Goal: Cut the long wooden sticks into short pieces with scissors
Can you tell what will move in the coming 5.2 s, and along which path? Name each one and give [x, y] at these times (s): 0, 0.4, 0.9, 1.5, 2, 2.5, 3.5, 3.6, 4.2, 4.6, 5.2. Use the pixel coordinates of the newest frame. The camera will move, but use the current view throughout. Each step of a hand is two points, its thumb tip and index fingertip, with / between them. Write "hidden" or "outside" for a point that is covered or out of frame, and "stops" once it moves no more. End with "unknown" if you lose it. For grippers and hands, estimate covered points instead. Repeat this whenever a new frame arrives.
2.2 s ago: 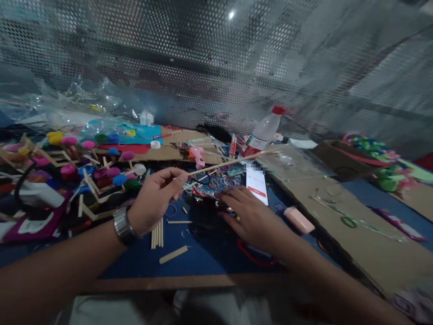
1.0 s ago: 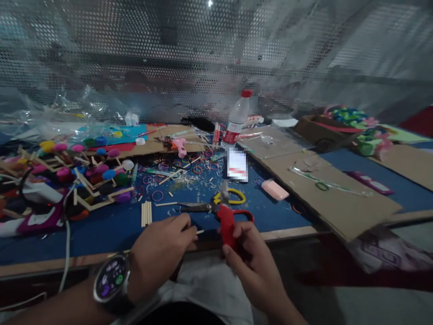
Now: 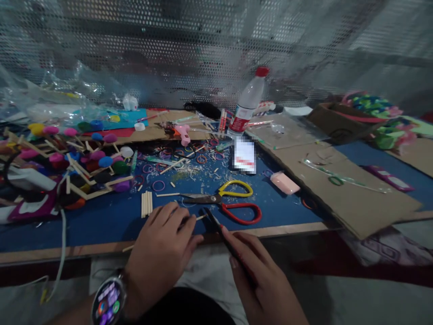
red utility knife: [230, 244] [223, 248] [215, 249] [213, 247] [206, 240] [207, 241] [208, 246] [209, 246] [236, 281] [242, 212] [242, 205]
left hand: [199, 232]/[197, 218] [192, 245]/[196, 219] [190, 243]/[195, 218] [189, 245]/[194, 218] [187, 240]/[195, 218] [188, 240]/[194, 219] [191, 244]/[195, 221] [189, 244]/[196, 221] [192, 244]/[197, 220] [193, 240]/[192, 218] [190, 237]/[196, 233]
right hand: [236, 258]/[221, 228] [231, 268]/[216, 234] [225, 274]/[212, 238] [221, 274]/[211, 235] [218, 274]/[207, 235] [219, 275]/[206, 235] [217, 267]/[203, 231] [218, 272]/[204, 233] [244, 298]/[230, 260] [247, 218]/[237, 204] [213, 240]/[207, 240]

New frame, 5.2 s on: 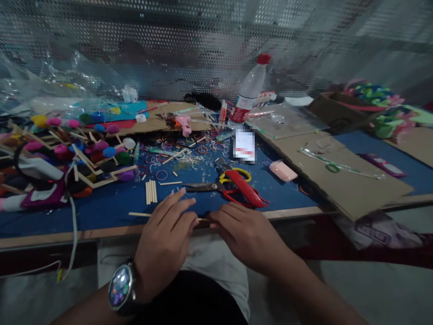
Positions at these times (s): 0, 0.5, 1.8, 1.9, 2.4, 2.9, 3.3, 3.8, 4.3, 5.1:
long wooden stick: [173, 218] [152, 225] [153, 243] [152, 241] [146, 242] [133, 257] [129, 256] [179, 252] [157, 243] [125, 224]
short wooden stick piece: hidden hidden hidden hidden hidden hidden hidden [197, 253] [202, 187] [184, 177]
left hand: [192, 219]/[198, 216] [182, 231]/[188, 226] [168, 244]/[180, 251] [170, 243]/[181, 251] [170, 247]/[184, 250] [171, 265]/[184, 264] [168, 264]/[184, 243] [168, 255]/[188, 237] [151, 247]/[165, 240] [154, 215]/[160, 214]
right hand: [214, 222]/[208, 223] [192, 236]/[211, 260] [189, 249]/[201, 274] [193, 245]/[203, 273] [187, 255]/[194, 276] [199, 255]/[200, 278] [201, 251]/[187, 265] [188, 261]/[175, 276] [207, 189]/[196, 184] [191, 176]/[184, 173]

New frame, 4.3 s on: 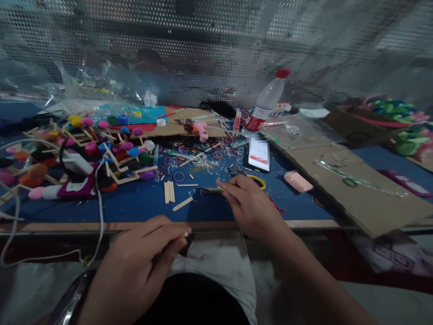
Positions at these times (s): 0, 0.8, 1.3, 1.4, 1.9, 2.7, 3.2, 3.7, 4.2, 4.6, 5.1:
long wooden stick: [185, 235] [151, 216] [160, 213] [161, 213] [179, 209] [186, 205] [188, 205] [190, 206] [194, 206] [197, 205] [195, 211]
red utility knife: [260, 191] [260, 191] [260, 191] [260, 191] [260, 191] [260, 191] [258, 189] [254, 185] [247, 194] [248, 200] [220, 211]
short wooden stick piece: [221, 189] [201, 178] [202, 191] [203, 201] [208, 207] [212, 205] [214, 204] [216, 204] [218, 204] [219, 205] [166, 208]
left hand: [180, 237]/[191, 233] [177, 211]/[182, 210] [185, 213]/[191, 213] [186, 213]/[192, 212] [199, 210]/[206, 214] [204, 205]/[210, 210] [206, 204]/[212, 209] [207, 204]/[214, 209] [209, 204]/[210, 203] [207, 204]/[212, 207] [159, 211]/[157, 209]
right hand: [226, 191]/[214, 185] [208, 178]/[202, 174] [210, 190]/[203, 188] [211, 199]/[205, 197] [221, 209]/[205, 209] [262, 193]/[254, 187] [256, 192]/[253, 179] [258, 195]/[255, 174] [233, 199]/[233, 194] [234, 203]/[234, 199] [230, 214]/[220, 209]

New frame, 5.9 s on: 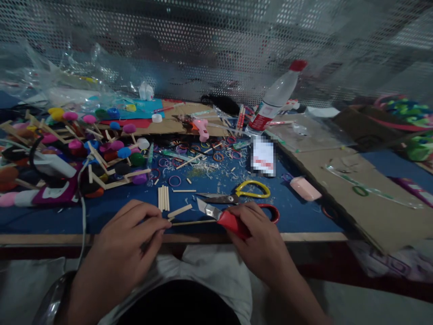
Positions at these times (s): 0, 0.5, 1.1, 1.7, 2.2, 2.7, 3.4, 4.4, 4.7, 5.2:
long wooden stick: [202, 222] [201, 222] [204, 220] [188, 222] hidden hidden hidden hidden hidden [233, 217]
red utility knife: [227, 219] [228, 221] [227, 219] [205, 217] [190, 221] [188, 222] [186, 223] [183, 220] stops
left hand: [158, 228]/[170, 228] [174, 224]/[184, 228] [181, 221]/[186, 226] [170, 224]/[178, 220] [172, 224]/[180, 226] [163, 226]/[168, 227] [165, 224]/[165, 231] [160, 228]/[166, 227] stops
right hand: [232, 223]/[224, 218] [232, 223]/[224, 220] [231, 222]/[224, 218] [206, 220]/[203, 217] [201, 224]/[193, 219] [203, 227]/[191, 219] [201, 226]/[188, 219] [195, 227]/[184, 219] stops

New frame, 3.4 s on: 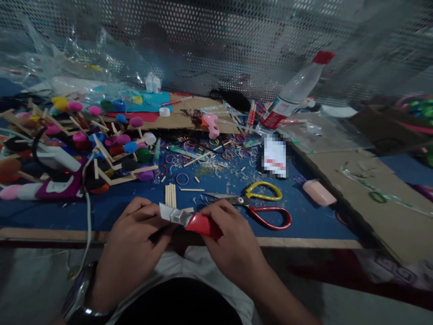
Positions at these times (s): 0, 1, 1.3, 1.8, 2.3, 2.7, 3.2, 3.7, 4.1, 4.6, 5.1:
left hand: [172, 224]/[172, 230] [168, 228]/[174, 227] [168, 228]/[173, 229] [168, 228]/[174, 227] [167, 227]/[173, 225] [166, 227]/[172, 228] [171, 224]/[173, 226] [179, 223]/[177, 231] [178, 222]/[177, 231] [169, 232]/[168, 224] [176, 243]/[176, 232]

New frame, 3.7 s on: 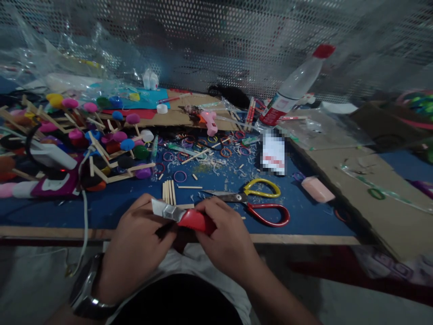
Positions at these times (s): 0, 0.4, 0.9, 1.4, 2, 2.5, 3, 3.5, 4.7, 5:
left hand: [176, 221]/[175, 229] [175, 220]/[175, 229] [166, 229]/[166, 222] [174, 241]/[174, 230] [174, 237]/[171, 225] [176, 240]/[171, 226] [177, 219]/[176, 226] [179, 194]/[182, 195] [171, 237]/[174, 230] [175, 232]/[175, 223]

